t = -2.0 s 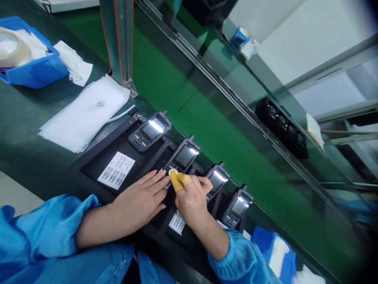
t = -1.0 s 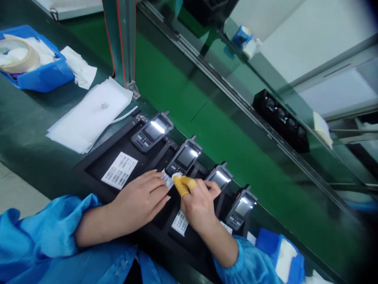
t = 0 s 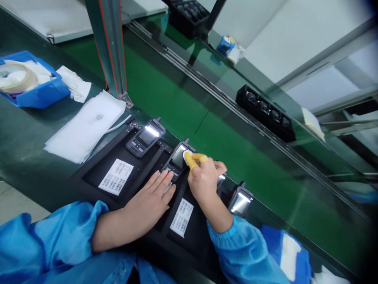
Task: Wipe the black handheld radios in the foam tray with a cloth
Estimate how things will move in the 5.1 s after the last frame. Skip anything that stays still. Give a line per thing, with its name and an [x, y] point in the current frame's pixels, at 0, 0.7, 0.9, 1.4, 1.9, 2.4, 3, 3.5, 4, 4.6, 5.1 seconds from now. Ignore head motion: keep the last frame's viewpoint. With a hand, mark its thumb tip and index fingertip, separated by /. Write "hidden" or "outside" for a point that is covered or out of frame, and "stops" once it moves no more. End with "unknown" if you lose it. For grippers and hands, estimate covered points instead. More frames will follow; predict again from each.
small white wiping cloth: [187, 155] [182, 151] [163, 131] [158, 133] [158, 131] [150, 156] [155, 130] [152, 155] [148, 150] [135, 160] [157, 145]
left hand: [167, 201]/[174, 187] [130, 175]/[134, 159] [131, 179]/[135, 163] [133, 179]/[138, 164] [132, 176]/[137, 163] [132, 176]/[138, 162] [132, 176]/[138, 163] [132, 176]/[138, 163] [107, 173]/[115, 163] [101, 169]/[109, 157] [98, 166]/[109, 156]
right hand: [196, 169]/[186, 164] [189, 162]/[178, 157] [169, 138]/[158, 134] [157, 143]/[150, 144] [162, 136]/[157, 140] [154, 155]/[147, 154] [155, 136]/[151, 138] [151, 162]/[144, 158] [147, 156]/[141, 154] [139, 160]/[132, 156] [152, 161]/[146, 162]

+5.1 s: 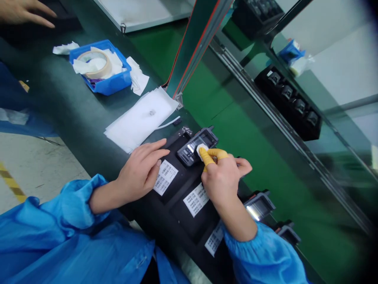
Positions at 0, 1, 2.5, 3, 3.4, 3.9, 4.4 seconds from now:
small white wiping cloth: [201, 149] [199, 133] outside stops
black foam tray with four radios: [210, 209] [210, 209] [237, 223] outside outside outside hidden
left hand: [158, 162]/[169, 154] [170, 176]/[186, 168] unknown
right hand: [202, 168]/[192, 166] [213, 142]/[205, 147] outside outside unknown

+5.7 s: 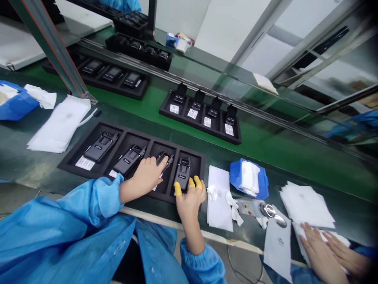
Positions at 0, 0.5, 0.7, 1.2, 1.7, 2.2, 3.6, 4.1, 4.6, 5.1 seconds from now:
black handheld radio: [161, 164] [154, 164] [154, 166] [153, 168] [153, 167] [147, 166] [152, 169] [148, 167] [150, 159] [168, 148]
black handheld radio: [182, 173] [183, 174] [183, 174] [174, 176] [173, 177] [178, 176] [177, 185] [187, 183] [191, 175] [191, 159]
left hand: [159, 178]/[166, 158] [161, 169]/[159, 156] [158, 181]/[159, 164] [156, 190]/[153, 155] [157, 187]/[153, 155] [144, 157]/[156, 164] [156, 189]/[151, 151] [152, 181]/[154, 160] [156, 172]/[156, 154] [170, 152]/[168, 145]
right hand: [178, 183]/[188, 179] [176, 180]/[186, 173] [177, 182]/[186, 174] [165, 186]/[177, 174] [167, 186]/[177, 173] [187, 178]/[182, 174] [178, 188]/[173, 189] [174, 192]/[178, 180] [186, 182]/[195, 171] [191, 162]/[197, 159]

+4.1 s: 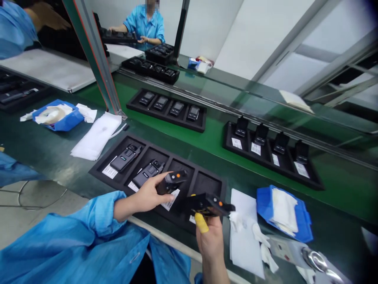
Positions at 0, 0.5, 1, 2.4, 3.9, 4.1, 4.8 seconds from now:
black handheld radio: [125, 157] [125, 157] [125, 157] [124, 155] [141, 169] stops
black handheld radio: [148, 174] [148, 174] [148, 174] [148, 174] [167, 177] stops
black handheld radio: [171, 182] [174, 174] [190, 164] [186, 167] stops
black handheld radio: [210, 205] [215, 196] [213, 178] [211, 182] stops
left hand: [174, 198]/[176, 175] [179, 188]/[179, 170] [191, 168]/[189, 161] [120, 166]/[129, 159] [140, 189]/[145, 169] [141, 187]/[146, 170] [142, 186]/[146, 169]
right hand: [196, 213]/[199, 200] [210, 205]/[220, 193] [213, 181]/[220, 178] [132, 180]/[150, 172] [154, 189]/[177, 175] stops

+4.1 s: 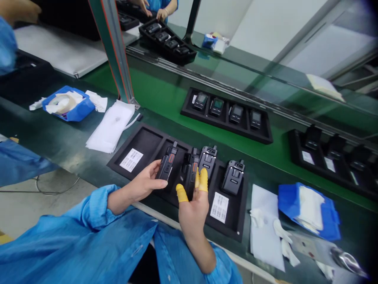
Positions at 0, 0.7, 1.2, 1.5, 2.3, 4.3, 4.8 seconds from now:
small white wiping cloth: [280, 230] [280, 230] [280, 230] [280, 230] [280, 230] [288, 219] [274, 213]
black handheld radio: [167, 163] [169, 161] [158, 164] [155, 158] [167, 164] hidden hidden
black handheld radio: [190, 171] [191, 172] [196, 174] [200, 171] [207, 187] [182, 145] [182, 145]
left hand: [169, 184]/[169, 164] [170, 183]/[170, 163] [152, 157]/[168, 153] [149, 156]/[162, 148] [175, 191]/[167, 143] unknown
right hand: [181, 185]/[203, 169] [183, 186]/[206, 171] [206, 174]/[197, 170] [207, 174]/[199, 169] [209, 188]/[202, 192] [299, 230]/[294, 217] [293, 225]/[282, 219]

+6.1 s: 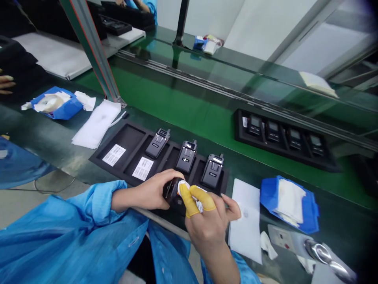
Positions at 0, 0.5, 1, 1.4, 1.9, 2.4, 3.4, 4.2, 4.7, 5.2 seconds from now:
small white wiping cloth: [182, 187] [175, 186] [180, 190] [169, 199] [168, 189] [170, 190] [172, 197] [181, 195] stops
black handheld radio: [175, 192] [164, 195] [163, 198] [164, 201] [161, 198] [161, 200] [160, 203] [143, 165] [132, 129] [130, 133]
left hand: [168, 203]/[184, 182] [162, 211]/[175, 186] [161, 212]/[173, 191] [162, 214]/[174, 192] [161, 212]/[174, 189] [161, 214]/[172, 193] [160, 215]/[173, 195] [147, 176]/[153, 154] [142, 136]/[134, 123] [161, 155]/[157, 131]
right hand: [200, 205]/[183, 194] [190, 202]/[175, 195] [193, 207]/[178, 197] [191, 210]/[174, 207] [184, 205]/[169, 197] [182, 206]/[170, 197] [186, 209]/[172, 201] [187, 201]/[182, 198] stops

